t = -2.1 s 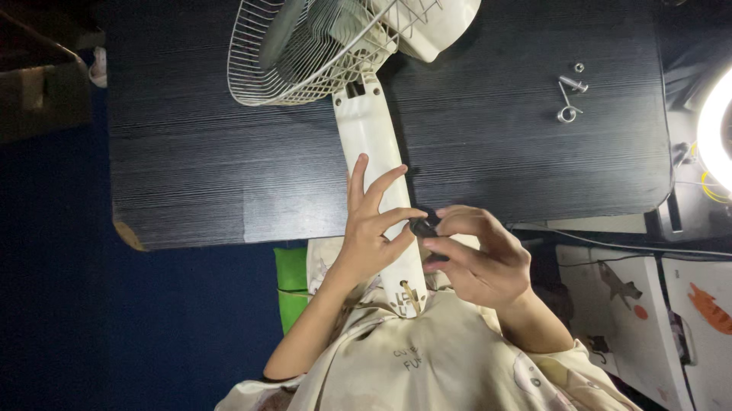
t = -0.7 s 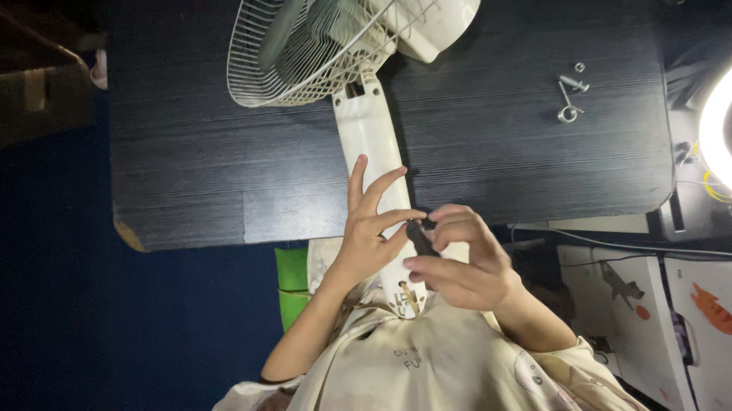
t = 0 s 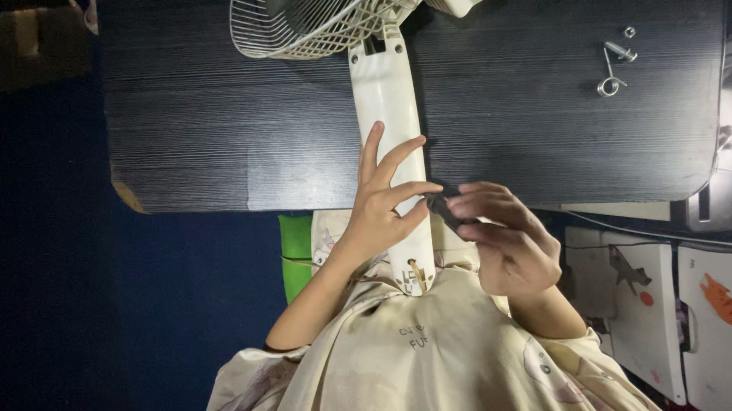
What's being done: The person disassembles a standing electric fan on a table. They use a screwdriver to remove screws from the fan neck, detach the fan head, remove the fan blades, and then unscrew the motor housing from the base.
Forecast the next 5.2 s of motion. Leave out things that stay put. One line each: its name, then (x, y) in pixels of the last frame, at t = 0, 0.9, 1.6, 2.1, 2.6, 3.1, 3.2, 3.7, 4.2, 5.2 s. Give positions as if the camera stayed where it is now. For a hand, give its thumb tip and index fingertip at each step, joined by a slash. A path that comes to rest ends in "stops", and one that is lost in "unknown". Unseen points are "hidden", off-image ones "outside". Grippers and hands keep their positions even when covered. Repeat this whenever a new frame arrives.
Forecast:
white fan neck with blue control panel: (395, 162) (392, 162) (392, 161) (393, 160) (392, 161) (393, 163) (394, 162) (394, 163) (410, 155) (411, 155)
black-handled screwdriver: (451, 212) (453, 204) (454, 204) (457, 201) (458, 204) (460, 203) (460, 204) (476, 209) (468, 215) (449, 213)
left hand: (425, 204)/(437, 193) (427, 204)/(439, 189) (427, 203)/(439, 188) (429, 203)/(441, 190) (428, 204)/(440, 189) (428, 202)/(440, 189) (427, 202)/(440, 189) (423, 216)/(431, 154) (439, 222)/(427, 142) (438, 224)/(402, 139)
right hand: (472, 222)/(469, 226) (469, 218)/(477, 218) (478, 221)/(481, 212) (481, 206)/(484, 208) (449, 229)/(468, 210) (483, 201)/(484, 197) (447, 233)/(478, 202) (487, 213)/(511, 212) (486, 231)/(511, 219) (444, 225)/(474, 205)

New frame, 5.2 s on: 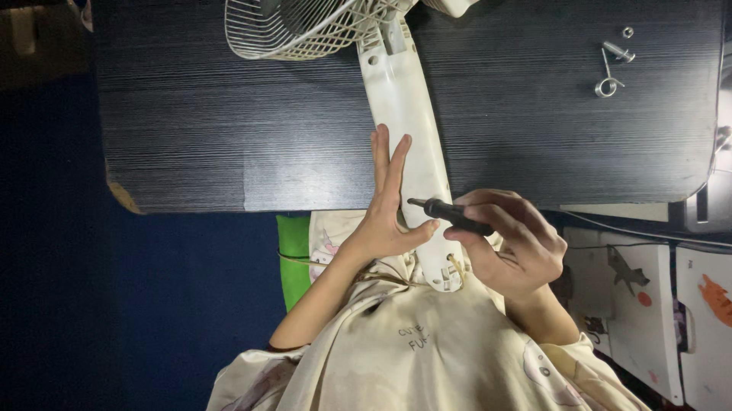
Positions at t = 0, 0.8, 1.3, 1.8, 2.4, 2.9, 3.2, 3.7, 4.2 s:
black-handled screwdriver: (451, 213) (439, 228) (432, 229) (452, 214) (452, 218) (454, 214) stops
left hand: (439, 224)/(403, 139) (431, 229)/(402, 142) (425, 230)/(400, 140) (438, 226)/(406, 141) stops
right hand: (446, 226)/(475, 207) (432, 251)/(453, 222) (432, 278)/(430, 233) (472, 228)/(477, 223) (454, 250)/(463, 229) (475, 236)/(479, 230) (459, 253)/(472, 226) (485, 229)/(488, 219) (483, 248)/(492, 212)

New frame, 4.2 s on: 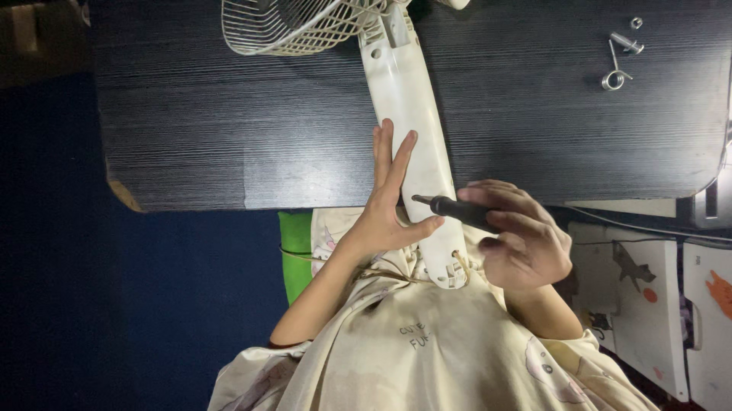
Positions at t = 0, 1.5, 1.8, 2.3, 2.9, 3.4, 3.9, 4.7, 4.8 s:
white fan neck with blue control panel: (415, 150) (413, 146) (411, 144) (430, 137) (432, 137) (429, 142) (425, 150) (387, 161) (389, 162)
left hand: (443, 220)/(411, 134) (448, 214)/(366, 127) (372, 144)/(428, 138) (421, 130)/(475, 124) (421, 124)/(466, 122) (422, 126)/(464, 123) (421, 139)/(463, 143) (420, 158)/(443, 159) (409, 161)/(438, 163)
right hand: (486, 245)/(495, 207) (434, 274)/(470, 211) (426, 278)/(447, 206) (506, 241)/(445, 210) (495, 238)/(445, 205) (496, 239)/(446, 208) (490, 240)/(443, 209) (420, 291)/(454, 216) (421, 285)/(454, 219)

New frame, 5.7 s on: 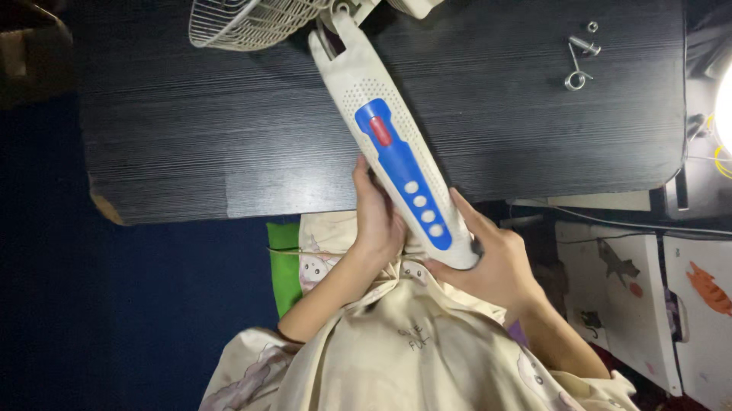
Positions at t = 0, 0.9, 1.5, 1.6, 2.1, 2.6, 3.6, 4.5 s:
white fan neck with blue control panel: (396, 146) (416, 166) (397, 156) (394, 152) (410, 159) (410, 159) (410, 159) (399, 170)
pair of small silver screws: hidden hidden (386, 210) (411, 200) (449, 191) (508, 114) (594, 2) outside
left hand: (358, 157)/(405, 148) (385, 160)/(425, 147) (347, 166)/(418, 158) (373, 149)/(451, 149) (418, 149)/(483, 144) (425, 152)/(460, 132) (429, 159)/(466, 142) (442, 171)/(355, 104)
right hand: (433, 270)/(453, 196) (498, 250)/(470, 211) (426, 267)/(451, 204) (428, 261)/(451, 206) (449, 205)/(454, 184) (486, 164)/(487, 153) (601, 10)/(607, 1) (473, 182)/(481, 161)

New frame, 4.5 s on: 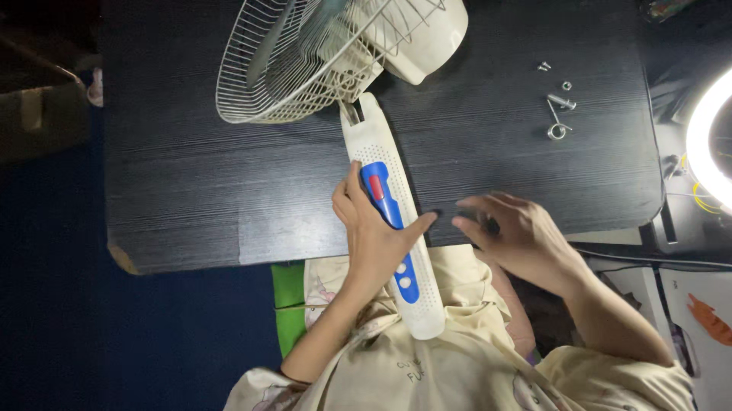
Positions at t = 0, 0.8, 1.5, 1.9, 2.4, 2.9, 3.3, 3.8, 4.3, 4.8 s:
white fan neck with blue control panel: (392, 217) (391, 220) (398, 230) (395, 227) (398, 229) stops
black-handled screwdriver: hidden (517, 237) (480, 218) (470, 213) (446, 198) (464, 219) (456, 222) (460, 203) (451, 203) (456, 217)
left hand: (431, 216)/(351, 162) (392, 214)/(397, 195) (389, 172)/(437, 151) (373, 172)/(434, 153) (379, 174)/(436, 155) (380, 170)/(433, 160) (376, 171)/(431, 158) (375, 169)/(426, 154) (380, 165)/(429, 151) (380, 165)/(431, 154)
right hand: (460, 225)/(466, 206) (497, 215)/(479, 226) (577, 282)/(527, 286) (581, 290)/(518, 285) (517, 259)/(481, 264) (467, 258)/(459, 214) (457, 267)/(495, 248) (493, 241)/(503, 226) (469, 242)/(480, 241) (474, 246)/(493, 238)

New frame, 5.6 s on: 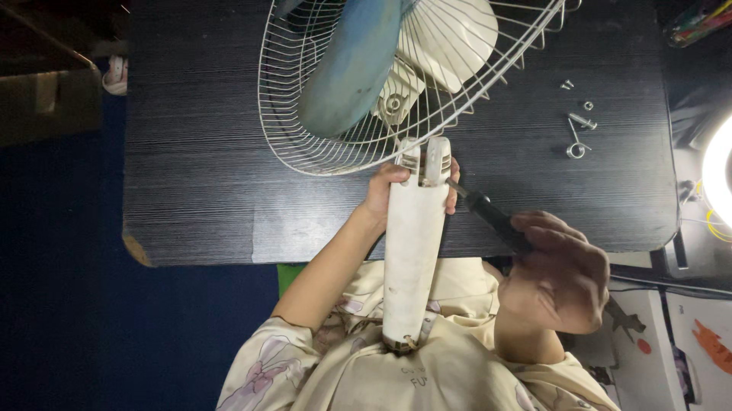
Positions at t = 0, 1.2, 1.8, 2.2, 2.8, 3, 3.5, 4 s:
black-handled screwdriver: (494, 218) (524, 233) (461, 223) (448, 219) (447, 202) (443, 198) (460, 204) (434, 200)
left hand: (402, 174)/(450, 164) (402, 174)/(453, 167) (414, 168)/(463, 151) (403, 142)/(458, 157) (409, 141)/(460, 152) (406, 141)/(455, 153) (409, 134)/(453, 144) (399, 136)/(444, 146)
right hand: (513, 265)/(534, 252) (548, 270)/(572, 263) (474, 259)/(502, 266) (442, 242)/(473, 253) (460, 215)/(477, 226) (473, 208)/(472, 225) (474, 228)/(478, 207) (454, 225)/(443, 202)

